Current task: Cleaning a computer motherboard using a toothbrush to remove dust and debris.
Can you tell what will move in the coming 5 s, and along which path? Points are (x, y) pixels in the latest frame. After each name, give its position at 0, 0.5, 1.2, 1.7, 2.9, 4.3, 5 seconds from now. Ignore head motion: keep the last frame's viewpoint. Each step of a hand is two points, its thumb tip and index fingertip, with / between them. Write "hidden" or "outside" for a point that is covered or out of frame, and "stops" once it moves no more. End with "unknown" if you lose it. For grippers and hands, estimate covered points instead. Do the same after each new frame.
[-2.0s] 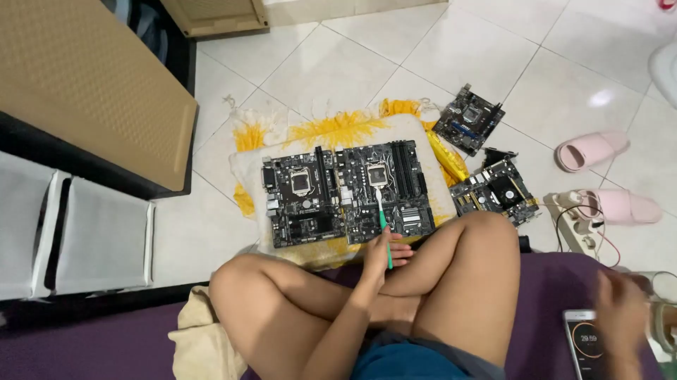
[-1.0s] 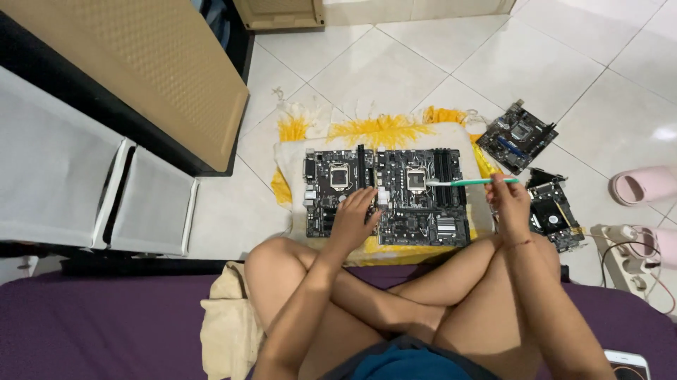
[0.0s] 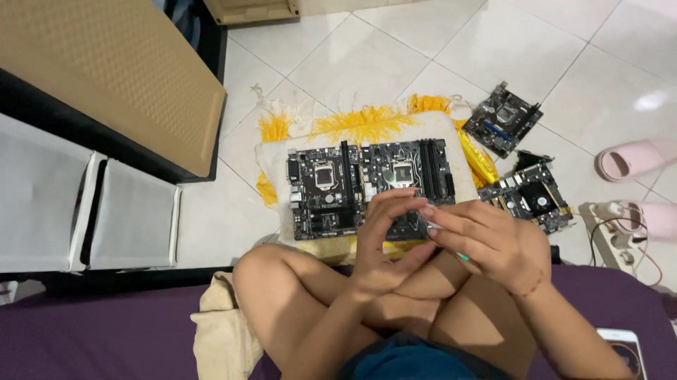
green and white toothbrush: (433, 227) (422, 276) (448, 222) (447, 222) (421, 215) (438, 180) (439, 175)
left hand: (437, 246)/(424, 201) (472, 281)/(477, 257) (513, 296)/(530, 284) (511, 297)/(526, 281) (445, 242)/(454, 240) (382, 225)/(372, 194) (381, 223)/(371, 194)
right hand: (445, 241)/(433, 237) (459, 310)/(455, 305) (495, 300)/(497, 302) (496, 300)/(496, 299) (456, 260)/(447, 255) (456, 192)/(447, 179) (456, 188)/(446, 173)

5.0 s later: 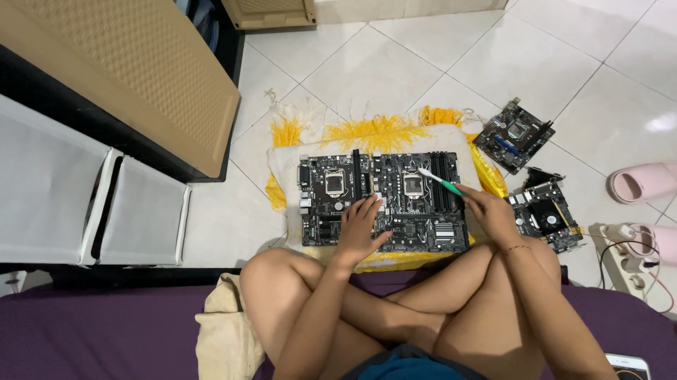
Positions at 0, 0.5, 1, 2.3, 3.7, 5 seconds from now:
green and white toothbrush: (451, 187) (441, 199) (449, 190) stops
right hand: (467, 201)/(457, 185) (457, 208)/(444, 197) (465, 202)/(455, 189) stops

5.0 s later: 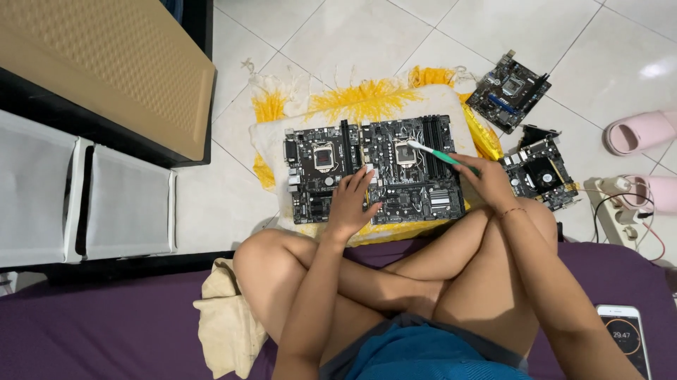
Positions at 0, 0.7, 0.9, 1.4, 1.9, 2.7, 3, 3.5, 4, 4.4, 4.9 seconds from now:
green and white toothbrush: (443, 157) (441, 158) (437, 163) (441, 157) (426, 165) (448, 155) (449, 155) (444, 157) (443, 160) (437, 162) (433, 175)
right hand: (458, 167)/(447, 155) (455, 169)/(446, 157) (452, 174)/(442, 163) (454, 168)/(446, 155) (441, 173)/(431, 162) (461, 166)/(455, 154) (463, 167)/(455, 154) (458, 169)/(451, 158) (457, 170)/(447, 160) (451, 173)/(440, 165) (447, 184)/(439, 173)

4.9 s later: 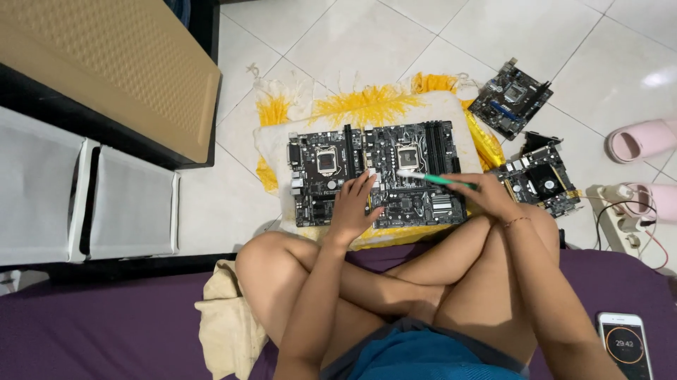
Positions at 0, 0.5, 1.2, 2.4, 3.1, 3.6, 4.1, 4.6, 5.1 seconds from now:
green and white toothbrush: (436, 179) (445, 166) (433, 175) (444, 162) (443, 162) (444, 161) (448, 158) (460, 150) (455, 160)
right hand: (450, 188)/(441, 178) (459, 178)/(452, 167) (450, 184)/(439, 177) (459, 171)/(451, 161) (458, 172)/(449, 162) (459, 172)/(451, 162) (461, 171)/(455, 159) (471, 163)/(468, 152) (471, 173)/(467, 163)

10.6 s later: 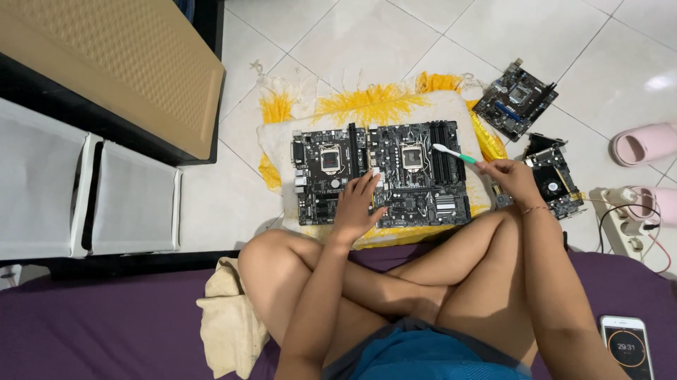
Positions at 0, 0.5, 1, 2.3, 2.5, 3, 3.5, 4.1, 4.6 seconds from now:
green and white toothbrush: (463, 157) (455, 172) (459, 167) (465, 148) (459, 148) (460, 148) (460, 157) (463, 158) (463, 168)
right hand: (477, 167)/(481, 173) (470, 180)/(471, 185) (473, 174)/(475, 179) (476, 156)/(478, 163) (470, 154)/(472, 163) (472, 155)/(473, 165) (474, 164)/(475, 174) (475, 166)/(477, 174) (477, 174)/(479, 180)

